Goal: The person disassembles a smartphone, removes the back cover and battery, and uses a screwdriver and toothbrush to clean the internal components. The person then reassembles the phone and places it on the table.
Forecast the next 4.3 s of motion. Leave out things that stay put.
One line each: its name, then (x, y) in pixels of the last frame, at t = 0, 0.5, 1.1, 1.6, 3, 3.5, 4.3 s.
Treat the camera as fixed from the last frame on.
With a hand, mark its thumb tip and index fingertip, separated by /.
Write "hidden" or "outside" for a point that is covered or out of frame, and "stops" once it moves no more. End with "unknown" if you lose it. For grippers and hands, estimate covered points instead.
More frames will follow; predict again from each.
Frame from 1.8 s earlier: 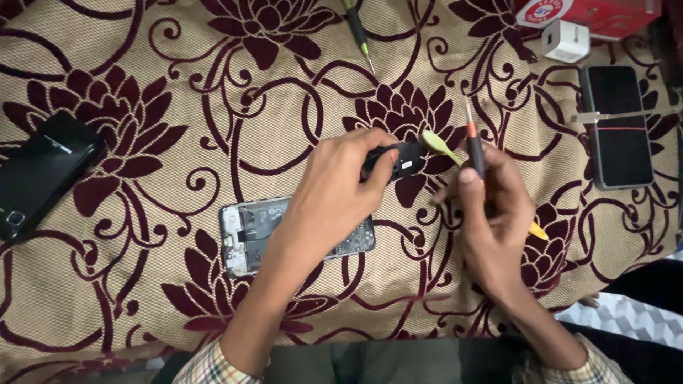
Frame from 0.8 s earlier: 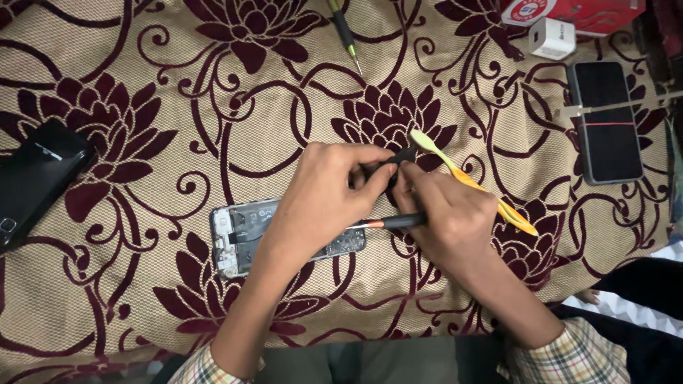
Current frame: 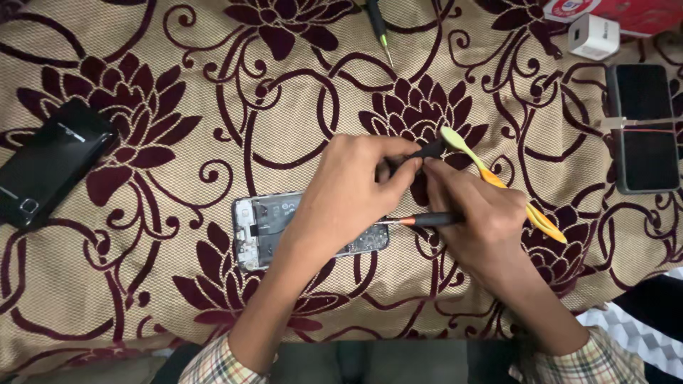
orange and black screwdriver: (432, 220) (426, 205) (432, 211) (426, 218) (426, 211) stops
left hand: (411, 165)/(415, 147) (415, 171)/(424, 160) (406, 175)/(427, 139) (397, 181)/(429, 115) (397, 180)/(429, 147) (405, 183)/(438, 155) (401, 182)/(432, 146)

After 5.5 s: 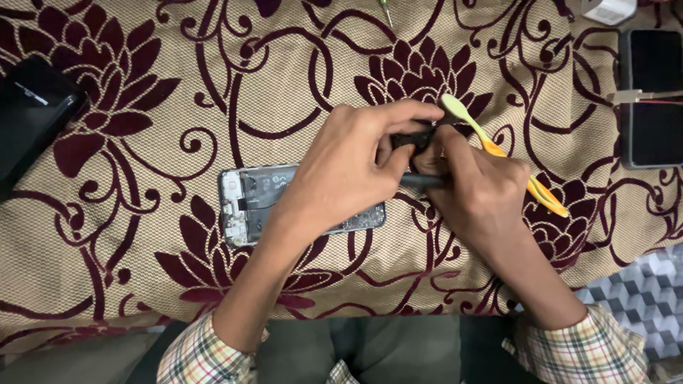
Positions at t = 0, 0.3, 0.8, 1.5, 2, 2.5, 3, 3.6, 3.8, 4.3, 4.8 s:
small black plastic cover plate: (412, 139) (402, 113) (403, 91) (407, 123) (410, 123) (410, 125) (412, 124) (424, 123) (422, 126) (381, 75) (370, 63)
orange and black screwdriver: (423, 181) (444, 179) (498, 135) (502, 121) (500, 119) (499, 119) (495, 124) (522, 110) (559, 117) (512, 108) (541, 102)
left hand: (402, 153)/(440, 115) (374, 129)/(402, 111) (391, 98)/(405, 85) (379, 137)/(417, 118) (381, 140)/(420, 117) (376, 136)/(417, 119) (375, 140)/(418, 116) (382, 136)/(430, 115) (397, 138)/(427, 117) (374, 91)/(362, 41) (365, 125)/(367, 94)
right hand: (431, 157)/(441, 135) (452, 141)/(455, 141) (495, 145)/(501, 122) (508, 115)/(506, 112) (503, 115)/(511, 105) (503, 115)/(508, 105) (486, 116)/(499, 113) (530, 107)/(537, 92) (555, 112)/(562, 99) (505, 110)/(494, 116) (533, 110)/(511, 99)

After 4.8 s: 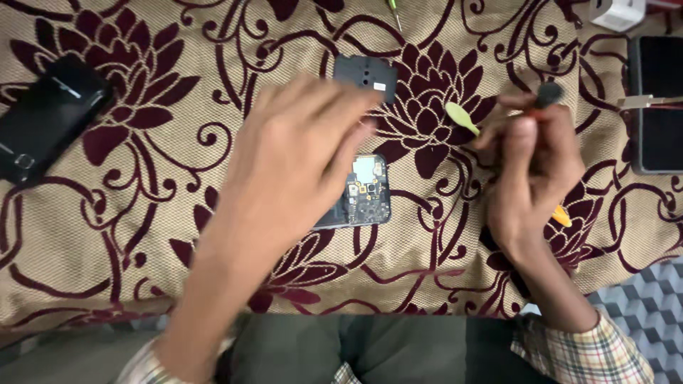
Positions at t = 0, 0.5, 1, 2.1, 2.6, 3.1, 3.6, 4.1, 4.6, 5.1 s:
orange and black screwdriver: (534, 110) (464, 172) (469, 176) (431, 193) (426, 184) (430, 172) (426, 181) (426, 168) (410, 173) (430, 137)
left hand: (363, 132)/(365, 103) (363, 243)/(360, 145) (364, 238)/(344, 152) (361, 238)/(351, 159) (363, 233)/(353, 163) (361, 233)/(349, 156) (361, 235)/(348, 159) (364, 236)/(350, 159) (360, 234)/(347, 160) (361, 232)/(342, 153)
right hand: (526, 117)/(505, 108) (467, 168)/(469, 154) (468, 173)/(468, 166) (436, 195)/(431, 187) (439, 182)/(434, 177) (438, 176)/(436, 169) (430, 187)/(428, 177) (430, 169)/(429, 161) (405, 157)/(424, 149) (429, 115)/(450, 114)

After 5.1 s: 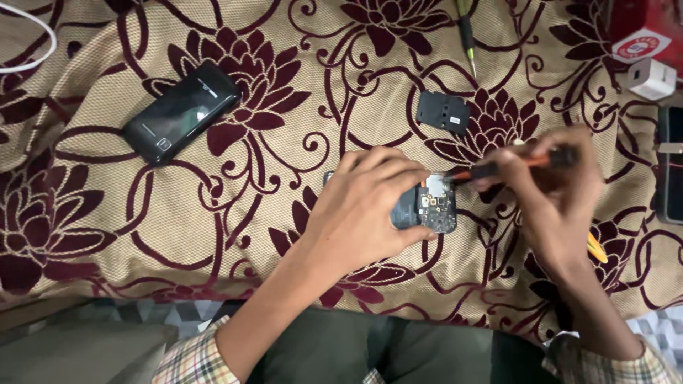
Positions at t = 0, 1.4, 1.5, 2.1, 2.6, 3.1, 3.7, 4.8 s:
orange and black screwdriver: (508, 166) (519, 176) (526, 187) (529, 200) (525, 202) (513, 197) (548, 187) (539, 240)
phone circuit board: (438, 203) (438, 203) (438, 203) (438, 203) (438, 203) (441, 206) (458, 230) (456, 240)
left hand: (433, 242)/(422, 173) (435, 223)/(429, 163) (421, 197)/(433, 161) (447, 249)/(445, 181) (445, 241)/(440, 176) (446, 246)/(462, 168) (459, 275)/(484, 201) (461, 278)/(464, 225)
right hand: (509, 149)/(528, 150) (533, 163)/(544, 165) (538, 173)/(552, 171) (533, 186)/(553, 173) (526, 189)/(548, 191) (526, 180)/(532, 180) (566, 175)/(578, 149) (522, 245)/(561, 218)

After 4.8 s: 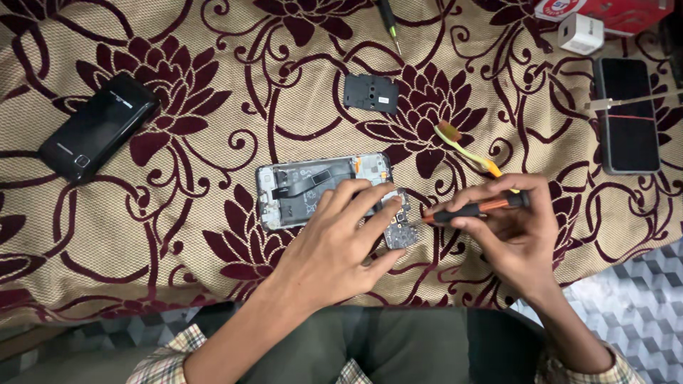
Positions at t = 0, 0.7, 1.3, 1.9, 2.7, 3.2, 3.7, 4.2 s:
orange and black screwdriver: (473, 210) (429, 277) (445, 260) (510, 234) (427, 235) (504, 85) (514, 137) (497, 149)
phone circuit board: (397, 221) (401, 217) (401, 218) (389, 179) (358, 159) (371, 162) (400, 214) (405, 221)
left hand: (400, 257)/(395, 205) (401, 257)/(394, 206) (402, 258)/(394, 205) (397, 226)/(371, 158) (370, 201)/(323, 138) (381, 207)/(341, 146) (407, 255)/(406, 196) (408, 263)/(404, 186)
right hand: (459, 217)/(489, 185) (417, 276)/(443, 310) (427, 254)/(447, 284) (481, 222)/(527, 236) (395, 217)/(397, 193) (437, 95)/(453, 63) (520, 130)/(540, 107) (496, 158)/(488, 133)

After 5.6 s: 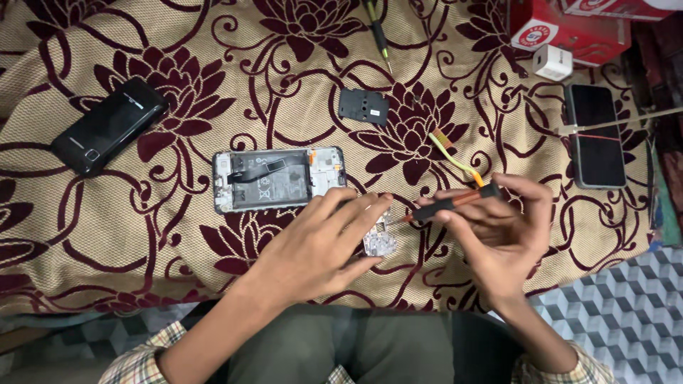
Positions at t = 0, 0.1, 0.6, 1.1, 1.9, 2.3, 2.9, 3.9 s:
orange and black screwdriver: (443, 206) (435, 205) (427, 208) (403, 259) (406, 227) (408, 218) (403, 229) (497, 143)
phone circuit board: (379, 228) (380, 229) (379, 232) (377, 224) (376, 220) (377, 221) (376, 220) (365, 203)
left hand: (374, 265)/(385, 197) (376, 266)/(384, 196) (377, 272)/(381, 196) (370, 261)/(357, 244) (371, 258)/(358, 247) (363, 255)/(355, 251) (359, 257)/(357, 252) (365, 237)/(368, 182)
right hand: (451, 212)/(495, 179) (440, 213)/(482, 179) (427, 220)/(469, 187) (407, 271)/(405, 239) (402, 240)/(440, 225) (404, 233)/(446, 216) (399, 235)/(426, 232) (479, 203)/(491, 180)

